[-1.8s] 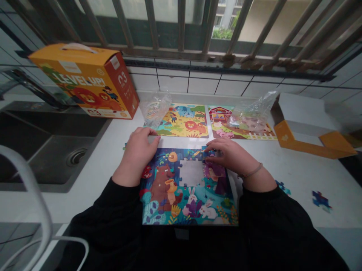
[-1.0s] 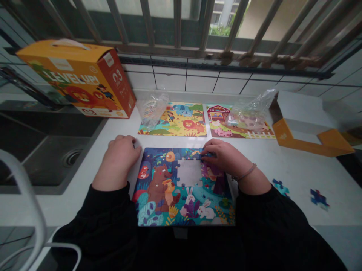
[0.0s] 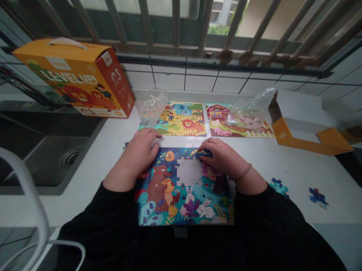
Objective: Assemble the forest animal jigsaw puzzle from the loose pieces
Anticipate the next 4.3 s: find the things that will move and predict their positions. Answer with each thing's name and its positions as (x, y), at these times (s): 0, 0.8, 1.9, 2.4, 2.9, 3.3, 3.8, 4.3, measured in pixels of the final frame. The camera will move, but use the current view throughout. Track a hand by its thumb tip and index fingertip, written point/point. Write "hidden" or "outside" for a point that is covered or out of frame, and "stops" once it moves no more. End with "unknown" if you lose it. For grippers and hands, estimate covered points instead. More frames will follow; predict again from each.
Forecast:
blue and orange puzzle piece: (127, 145) (127, 145) (135, 141) (139, 140) (140, 141) (140, 142) (150, 144) (176, 153)
left hand: (156, 145)/(162, 140) (172, 153)/(177, 148) (137, 146)/(132, 138) (142, 142)/(140, 135) (158, 146)/(157, 140) (141, 146)/(138, 142) (147, 139)/(144, 141) (178, 154)/(166, 154)
right hand: (202, 157)/(199, 153) (207, 158)/(201, 157) (220, 148)/(221, 147) (215, 152)/(217, 150) (215, 152)/(216, 149) (202, 157)/(200, 158) (201, 156)/(198, 157) (201, 153)/(200, 154)

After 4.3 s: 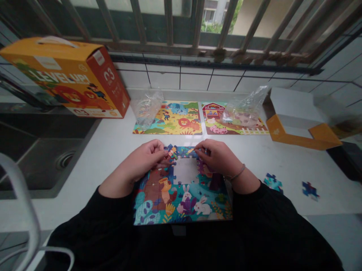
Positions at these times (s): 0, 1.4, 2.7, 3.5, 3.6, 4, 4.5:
forest animal jigsaw puzzle: (182, 184) (182, 184) (182, 184) (183, 172) stops
blue and orange puzzle piece: (171, 151) (177, 161) (180, 152) stops
turquoise puzzle piece: (273, 181) (273, 181) (254, 168) (198, 144) (198, 145) (194, 152) (189, 158)
left hand: (174, 152)/(162, 153) (176, 168)/(176, 162) (177, 169)/(176, 161) (178, 160)/(176, 153) (180, 157)/(176, 153) stops
right hand: (198, 151)/(196, 153) (188, 170)/(181, 167) (255, 175)/(255, 162) (200, 144)/(197, 137) (200, 144)/(197, 138) (199, 150)/(190, 148) (193, 158)/(189, 157)

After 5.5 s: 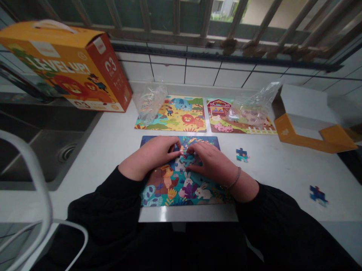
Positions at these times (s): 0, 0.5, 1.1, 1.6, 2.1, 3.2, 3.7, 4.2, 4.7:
turquoise puzzle piece: (189, 159) (191, 159) (192, 159) (193, 160) (195, 165) hidden hidden hidden hidden
blue and teal puzzle piece: (242, 155) (242, 155) (242, 155) (242, 155) (242, 155) (211, 138) (188, 151) stops
left hand: (180, 154)/(179, 151) (180, 153)/(179, 152) (180, 155)/(179, 154) (184, 159)/(185, 154) (192, 167)/(195, 161) (191, 169)/(196, 174) (181, 152)/(180, 153) (184, 156)/(187, 156) (184, 155)/(186, 155)
right hand: (189, 168)/(189, 156) (196, 155)/(189, 153) (198, 152)/(190, 155) (210, 142)/(204, 142) (244, 141)/(242, 139) (210, 147)/(209, 138) (192, 156)/(192, 152) (193, 156)/(191, 155) (194, 155)/(191, 157)

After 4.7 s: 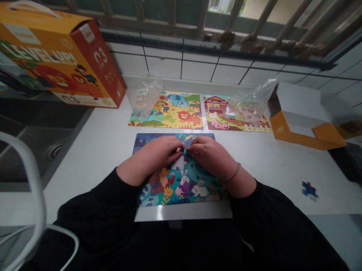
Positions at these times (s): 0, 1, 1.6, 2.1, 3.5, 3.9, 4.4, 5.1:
dark blue puzzle piece: (309, 190) hidden (249, 157) (179, 150) (173, 163) (173, 163) (173, 161) hidden
left hand: (180, 153)/(182, 153) (181, 155)/(184, 152) (173, 141)/(174, 144) (172, 143)/(174, 145) (173, 147)/(175, 149) (174, 148)/(175, 149) (175, 147)/(173, 147) (177, 154)/(174, 143)

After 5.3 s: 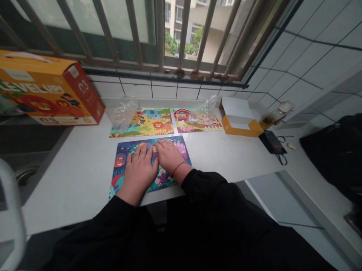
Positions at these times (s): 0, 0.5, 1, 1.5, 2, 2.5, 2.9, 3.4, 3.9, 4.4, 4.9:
small crumpled clear plastic bag: (122, 114) (122, 114) (122, 114) (122, 114) (122, 114) (130, 115) (140, 116) (156, 120) (243, 101) (245, 116) (245, 116)
long clear plastic bag: (204, 110) (204, 110) (204, 110) (204, 110) (204, 110) (204, 110) (194, 110) (169, 115) (225, 105) (209, 102) (209, 102)
left hand: (157, 159)/(152, 147) (156, 156)/(149, 146) (140, 159)/(132, 148) (134, 159)/(127, 147) (133, 150)/(129, 140) (133, 129)/(135, 125) (139, 126)/(141, 122) (152, 137)/(156, 140) (150, 140)/(149, 146) stops
right hand: (158, 151)/(156, 147) (158, 153)/(159, 141) (167, 155)/(171, 142) (178, 155)/(182, 143) (182, 153)/(183, 148) (186, 141)/(186, 136) (181, 120)/(184, 114) (171, 128)/(164, 126) (225, 118)/(232, 109) (220, 115)/(227, 112) (213, 114)/(214, 116)

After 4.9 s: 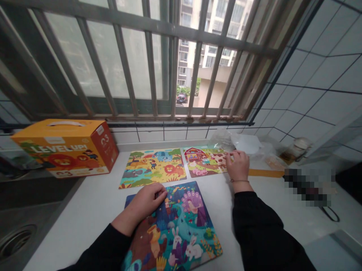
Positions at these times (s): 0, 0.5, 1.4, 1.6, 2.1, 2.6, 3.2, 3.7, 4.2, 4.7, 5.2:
left hand: (165, 193)/(163, 199) (166, 193)/(164, 199) (162, 190)/(160, 196) (161, 189)/(160, 193) (150, 184)/(148, 173) (150, 183)/(148, 172) (157, 193)/(156, 184) (161, 200)/(163, 197) (159, 196)/(160, 194) (160, 198)/(159, 195) (160, 199)/(160, 196)
right hand: (228, 154)/(229, 156) (217, 158)/(218, 163) (192, 181)/(195, 184) (192, 181)/(195, 184) (194, 178)/(194, 179) (188, 185)/(188, 183) (195, 190)/(196, 185) (196, 180)/(199, 181) (193, 201)/(190, 187) (193, 196)/(192, 186) (190, 196)/(189, 194)

